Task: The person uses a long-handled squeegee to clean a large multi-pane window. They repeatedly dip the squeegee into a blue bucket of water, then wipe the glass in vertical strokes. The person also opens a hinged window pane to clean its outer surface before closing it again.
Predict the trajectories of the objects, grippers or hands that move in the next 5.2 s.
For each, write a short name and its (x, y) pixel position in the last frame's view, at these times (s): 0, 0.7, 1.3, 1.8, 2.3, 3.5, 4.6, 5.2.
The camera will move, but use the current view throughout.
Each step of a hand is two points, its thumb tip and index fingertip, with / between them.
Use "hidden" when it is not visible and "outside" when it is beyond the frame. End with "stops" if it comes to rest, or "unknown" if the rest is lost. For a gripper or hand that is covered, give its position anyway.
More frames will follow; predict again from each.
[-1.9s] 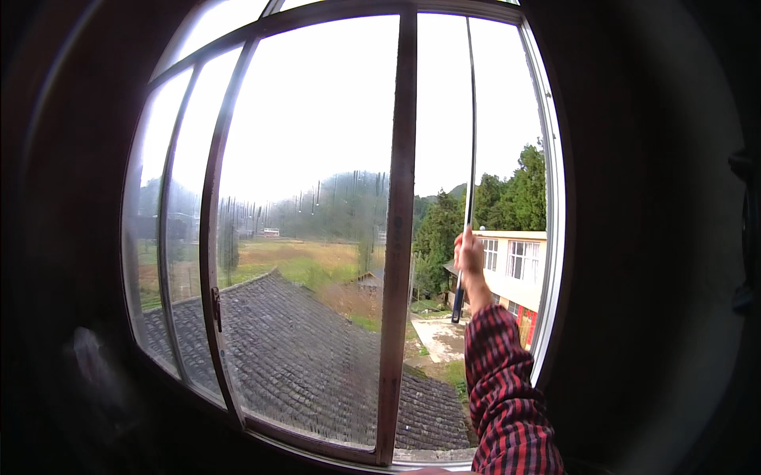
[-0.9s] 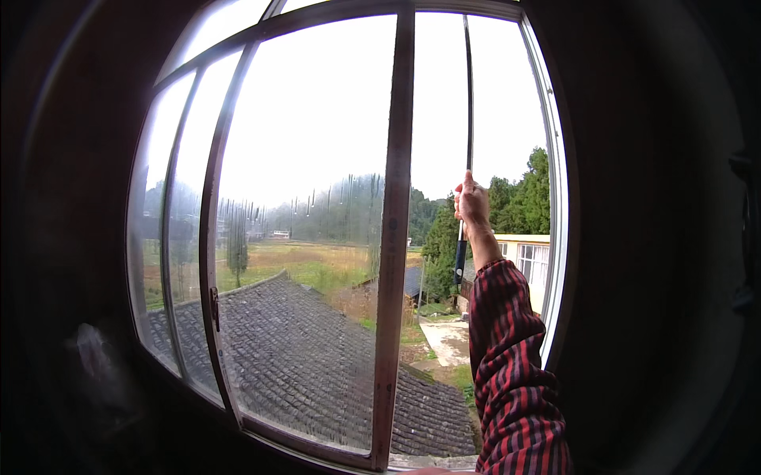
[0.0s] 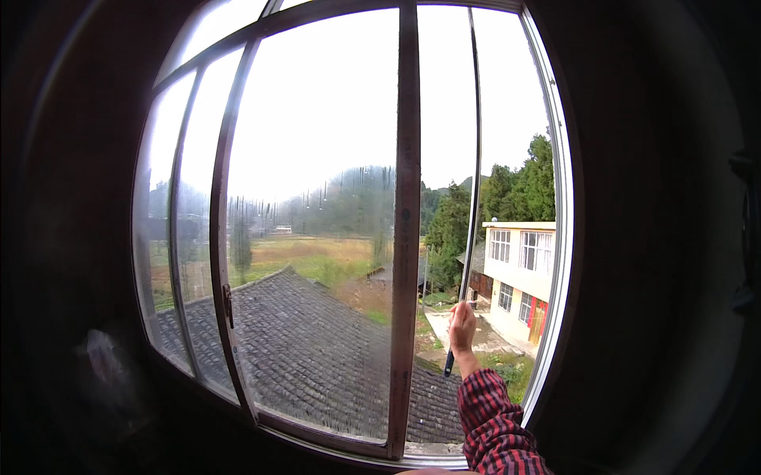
long-handled squeegee with blue head: (479, 164) (473, 184) (414, 78) (413, 158) (408, 242) (353, 108) (323, 156) (333, 221)
right hand: (461, 303)/(452, 315) (447, 345)/(435, 347) (410, 173)/(402, 184) (399, 296)/(400, 303) (403, 276)/(401, 285) (363, 209)/(360, 216) (339, 276)/(343, 286) (377, 364)/(366, 363)

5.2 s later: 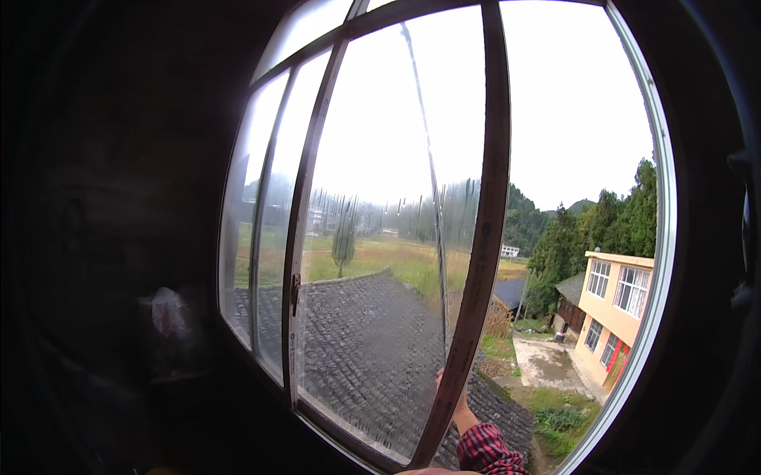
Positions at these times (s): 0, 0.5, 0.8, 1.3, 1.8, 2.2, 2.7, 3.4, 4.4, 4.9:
long-handled squeegee with blue head: (438, 220) (502, 208) (538, 308) (558, 443) outside outside outside hidden hidden hidden
right hand: (452, 375)/(440, 371) (515, 317)/(506, 325) (518, 432)/(512, 438) unknown

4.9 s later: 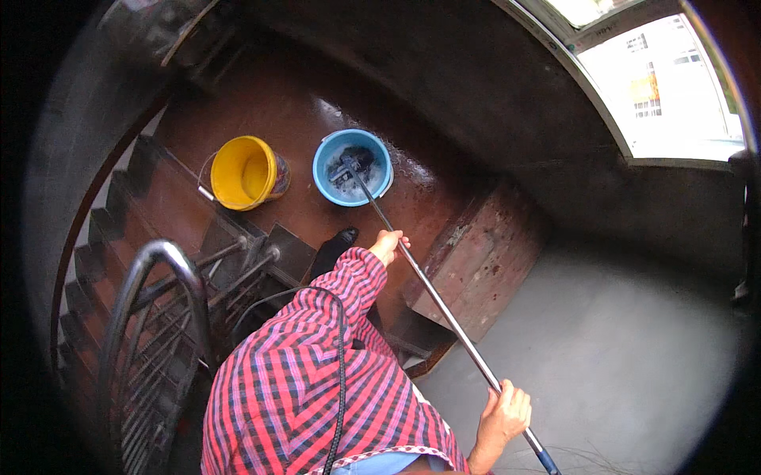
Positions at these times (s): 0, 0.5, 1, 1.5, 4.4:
long-handled squeegee with blue head: (415, 268) (395, 301) (398, 306) (489, 267) hidden
left hand: (401, 231)/(404, 235) (399, 275)/(401, 283) (407, 286)/(410, 292) (461, 384)/(456, 384) unknown
right hand: (493, 395)/(507, 387) (486, 468)/(498, 463) outside/(475, 473) (428, 422)/(432, 420) (675, 25)/(663, 23)

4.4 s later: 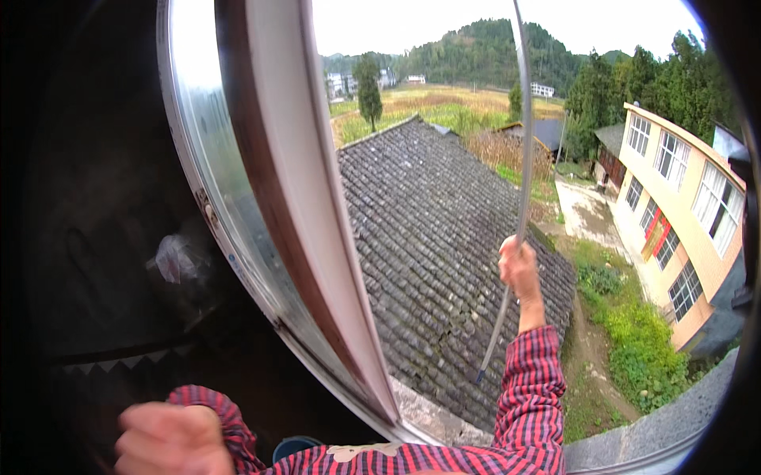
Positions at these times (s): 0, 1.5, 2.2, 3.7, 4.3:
long-handled squeegee with blue head: (527, 148) (493, 364) (474, 359) (417, 327) (409, 315)
right hand: (515, 240)/(507, 251) (477, 348)/(486, 359) (459, 372)/(476, 379) (449, 362)/(438, 338) (468, 405)/(480, 412)

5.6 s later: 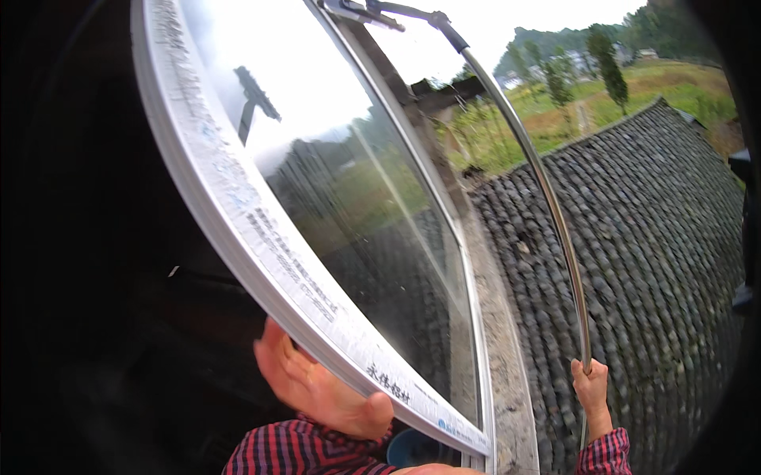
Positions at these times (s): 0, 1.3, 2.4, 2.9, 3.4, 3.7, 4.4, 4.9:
long-handled squeegee with blue head: (556, 214) (450, 180) (417, 82) (456, 214) (518, 382) (520, 362) (529, 383) (500, 333)
left hand: (390, 411)/(336, 321) (402, 365)/(318, 307) (404, 370)/(307, 310) (396, 367)/(295, 305) (395, 362)/(294, 296) (394, 362)/(291, 297) (392, 362)/(294, 295) (408, 366)/(289, 296)
right hand: (572, 362)/(581, 380) (526, 327)/(531, 329) (421, 127)/(435, 124) (471, 268)/(480, 268) (536, 418)/(544, 415) (519, 385)/(526, 381) (527, 395)/(534, 391) (501, 350)/(509, 347)

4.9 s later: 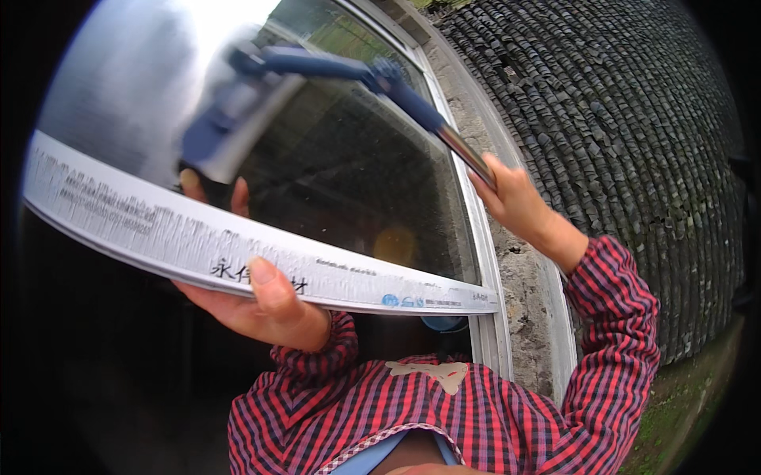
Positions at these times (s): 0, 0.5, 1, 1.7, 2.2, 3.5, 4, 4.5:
long-handled squeegee with blue head: (476, 164) (532, 232) (570, 256) outside outside outside outside outside
left hand: (268, 262)/(143, 228) (266, 257)/(135, 228) (280, 259)/(153, 228) (301, 261)/(182, 227) (312, 257)/(187, 229) (297, 264)/(182, 236) (317, 288)/(184, 254) (297, 286)/(177, 255)
right hand: (482, 185)/(492, 180) (533, 247)/(539, 235) (568, 263)/(576, 261) (580, 100)/(587, 106) (464, 50)/(480, 63) (489, 111)/(498, 114) (345, 1)/(364, 7) (455, 70)/(466, 75)

